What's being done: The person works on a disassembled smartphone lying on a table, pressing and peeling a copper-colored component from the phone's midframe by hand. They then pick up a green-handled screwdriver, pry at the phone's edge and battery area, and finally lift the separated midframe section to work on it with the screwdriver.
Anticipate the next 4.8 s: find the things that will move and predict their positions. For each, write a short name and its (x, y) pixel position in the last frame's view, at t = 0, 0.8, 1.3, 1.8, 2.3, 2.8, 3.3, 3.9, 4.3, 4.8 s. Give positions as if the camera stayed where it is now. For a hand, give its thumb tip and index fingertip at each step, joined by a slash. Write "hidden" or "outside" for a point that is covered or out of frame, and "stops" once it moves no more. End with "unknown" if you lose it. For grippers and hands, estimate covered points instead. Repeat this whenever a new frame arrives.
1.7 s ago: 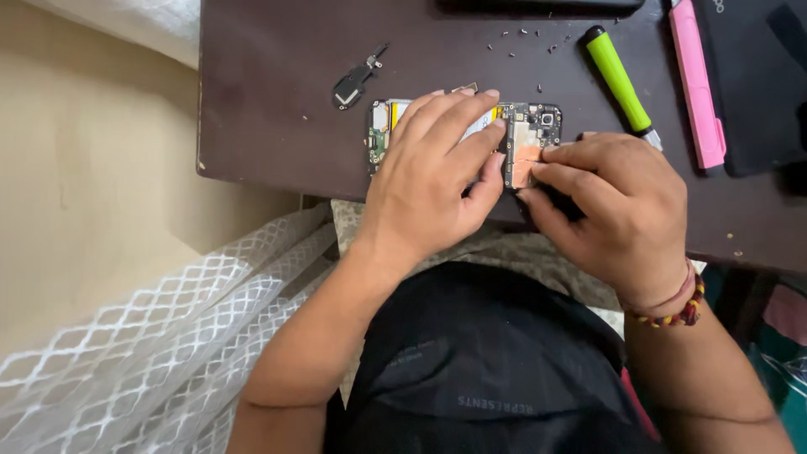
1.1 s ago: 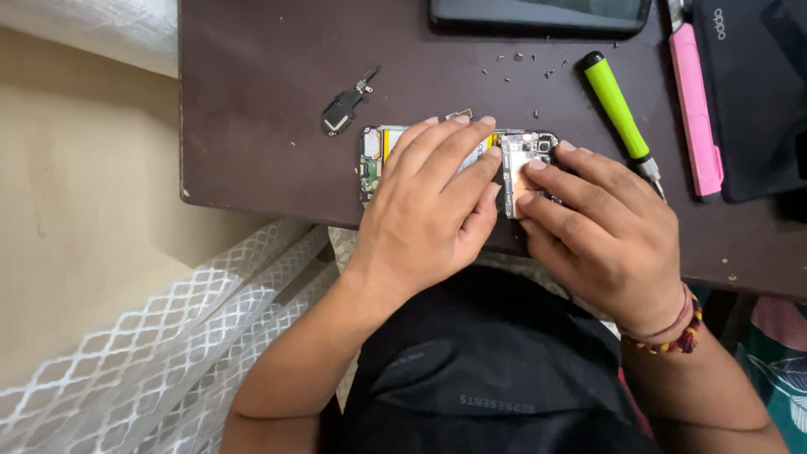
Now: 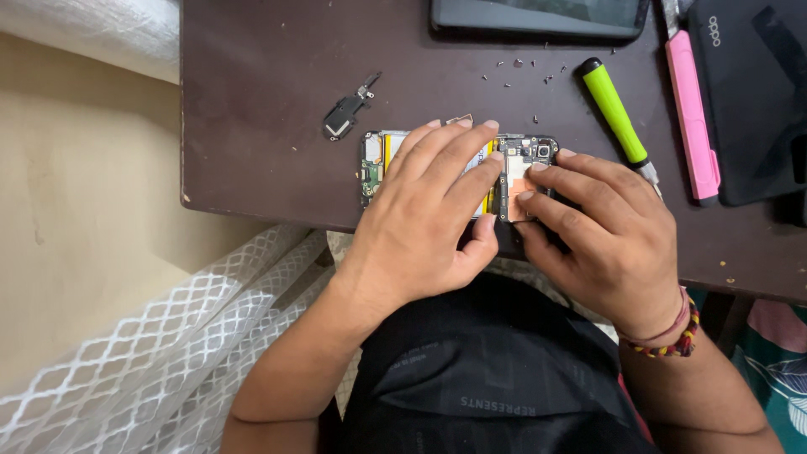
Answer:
phone motherboard with copper foil: (527, 178) (550, 185) (519, 196) (504, 204) (479, 213) (479, 216) (475, 223) (448, 254) (410, 312) (352, 438)
opened smartphone frame with battery: (458, 174) (480, 179) (455, 190) (443, 199) (429, 210) (432, 213) (429, 220) (398, 248) (357, 302) (297, 418)
left hand: (485, 220)/(495, 163) (515, 223)/(513, 169) (489, 232)/(488, 179) (472, 242)/(473, 191) (457, 248)/(457, 203) (461, 243)/(465, 198) (456, 249)/(462, 211) (429, 281)/(430, 240) (393, 337)/(391, 299) outside/(331, 424)
right hand: (525, 214)/(527, 193) (548, 222)/(550, 200) (521, 229)/(520, 208) (505, 236)/(504, 221) (480, 243)/(474, 227) (480, 239)/(476, 225) (474, 250)/(474, 237) (444, 283)/(441, 268) (412, 347)/(404, 343) outside

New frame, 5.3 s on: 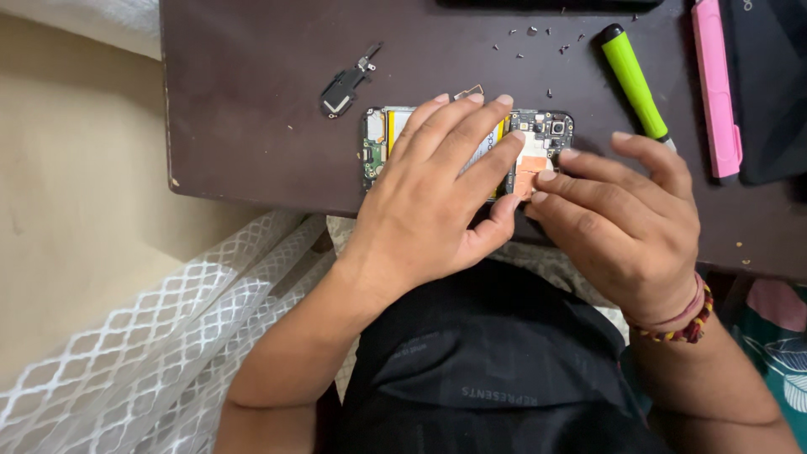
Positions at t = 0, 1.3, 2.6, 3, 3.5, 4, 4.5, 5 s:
phone motherboard with copper foil: (538, 155) (647, 30) (566, 167) (571, 229) (583, 274) (584, 383) outside outside
opened smartphone frame with battery: (467, 153) (500, 36) (485, 163) (483, 219) (487, 258) (485, 357) outside outside
left hand: (508, 193)/(518, 134) (583, 110)/outside (536, 204)/(535, 145) (526, 253)/(530, 202) (538, 306)/(542, 246) (540, 405)/(545, 350) outside outside
right hand: (534, 196)/(543, 196) (676, 88)/(707, 65) (553, 208)/(576, 182) (561, 268)/(591, 257) (567, 308)/(601, 299) (572, 415)/(606, 421) outside outside

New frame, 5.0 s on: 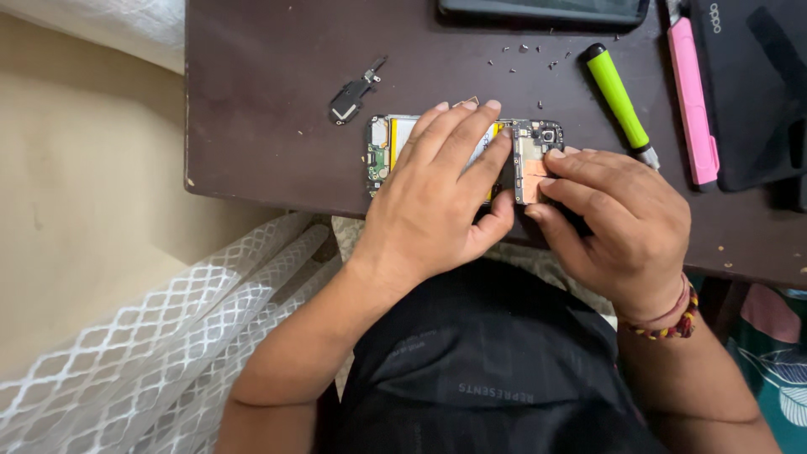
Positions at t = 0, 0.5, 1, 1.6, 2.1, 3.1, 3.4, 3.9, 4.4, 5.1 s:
phone motherboard with copper foil: (537, 161) (541, 76) (542, 64) (542, 59) (538, 72) (515, 94) (521, 94) (543, 79) (553, 78) (550, 76)
opened smartphone frame with battery: (465, 159) (481, 80) (476, 68) (474, 63) (478, 73) (461, 93) (461, 94) (477, 79) (486, 79) (484, 78)
left hand: (503, 194)/(503, 136) (509, 109)/(512, 56) (509, 97)/(511, 41) (506, 95)/(508, 35) (511, 104)/(514, 48) (495, 123)/(494, 73) (504, 136)/(505, 66) (529, 119)/(548, 51) (538, 110)/(558, 49) (537, 113)/(561, 49)
right hand: (532, 202)/(551, 183) (536, 112)/(550, 89) (532, 104)/(540, 71) (534, 104)/(542, 68) (534, 115)/(570, 46) (515, 132)/(539, 61) (534, 123)/(566, 49) (561, 95)/(585, 38) (603, 87)/(595, 31) (597, 96)/(591, 33)

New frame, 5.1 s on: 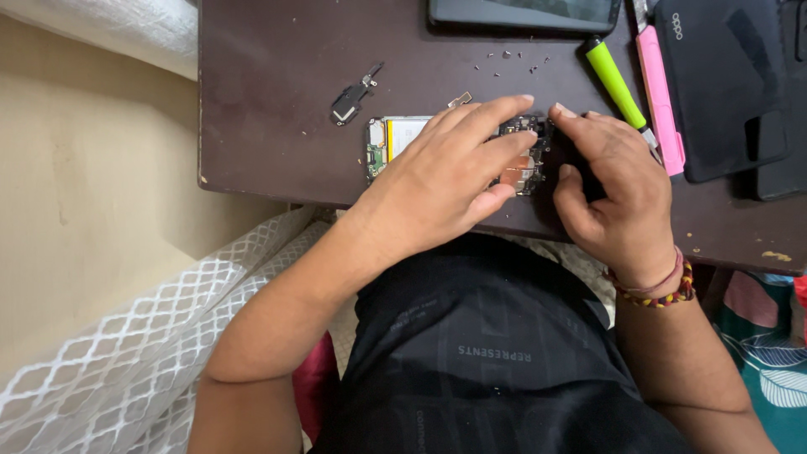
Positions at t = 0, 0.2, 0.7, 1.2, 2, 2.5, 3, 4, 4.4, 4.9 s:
phone motherboard with copper foil: (522, 158) (521, 158) (506, 162) (503, 157) (500, 161) (507, 154) (511, 151) (518, 138) stops
opened smartphone frame with battery: (459, 156) (459, 155) (444, 159) (440, 159) (437, 157) (436, 152) (437, 152) (444, 140) stops
left hand: (510, 189)/(531, 136) (498, 207)/(535, 141) (489, 197)/(513, 138) (494, 197)/(504, 130) (487, 198)/(503, 135) (490, 199)/(510, 115) (484, 178)/(502, 95) (508, 179)/(500, 98) (519, 174)/(490, 101) (518, 180)/(491, 108)
right hand: (570, 169)/(561, 117) (554, 177)/(554, 119) (514, 201)/(527, 133) (514, 195)/(536, 115) (512, 195)/(536, 130) (511, 186)/(527, 161) (516, 183)/(523, 149) (531, 164)/(540, 149) (527, 165)/(533, 147) (528, 170)/(534, 153)

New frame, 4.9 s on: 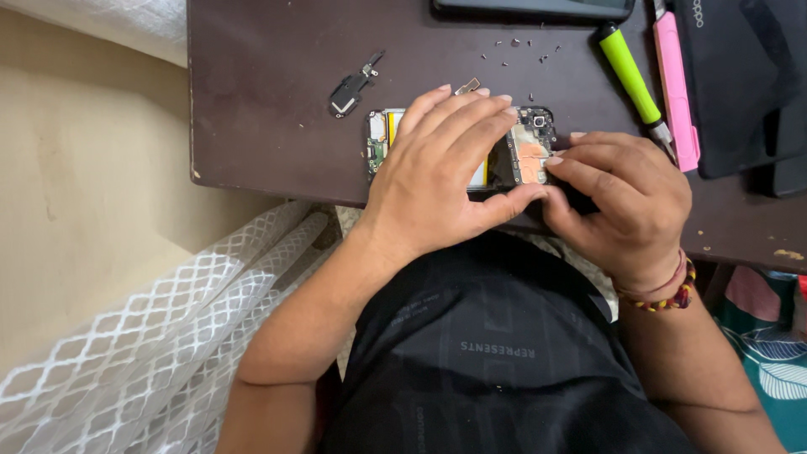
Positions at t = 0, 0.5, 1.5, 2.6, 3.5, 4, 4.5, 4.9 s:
left hand: (536, 190)/(508, 114) (535, 190)/(510, 111) (523, 194)/(506, 119) (518, 193)/(509, 119) (491, 146)/(498, 91) (488, 148)/(511, 106) unknown
right hand: (546, 179)/(554, 162) (542, 179)/(553, 162) (531, 189)/(545, 171) (529, 184)/(543, 168) (532, 180)/(544, 164) (530, 181)/(533, 163) stops

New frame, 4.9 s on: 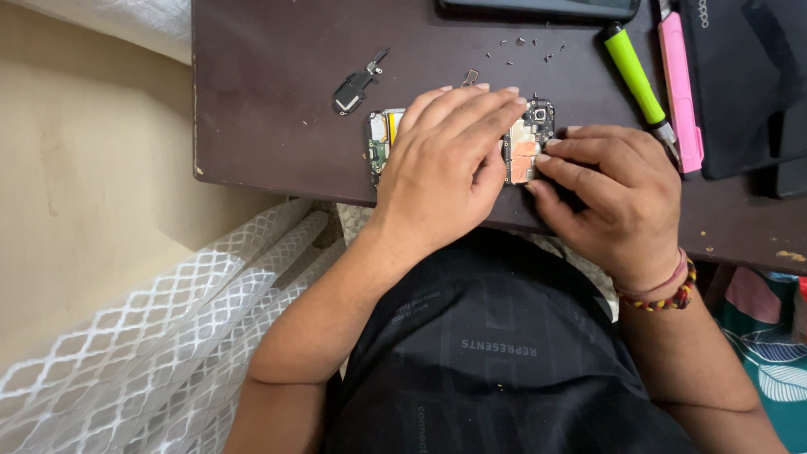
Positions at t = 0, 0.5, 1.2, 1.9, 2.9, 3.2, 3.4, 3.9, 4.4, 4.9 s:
left hand: (495, 145)/(518, 102) (488, 149)/(511, 97) (491, 183)/(515, 108) unknown
right hand: (535, 177)/(544, 161) (538, 177)/(539, 158) (537, 179)/(539, 157) (589, 159)/(572, 139) (538, 178)/(543, 164) (533, 178)/(543, 165) (533, 179)/(544, 167) (534, 174)/(545, 164) (528, 174)/(537, 163) (516, 181)/(543, 168)

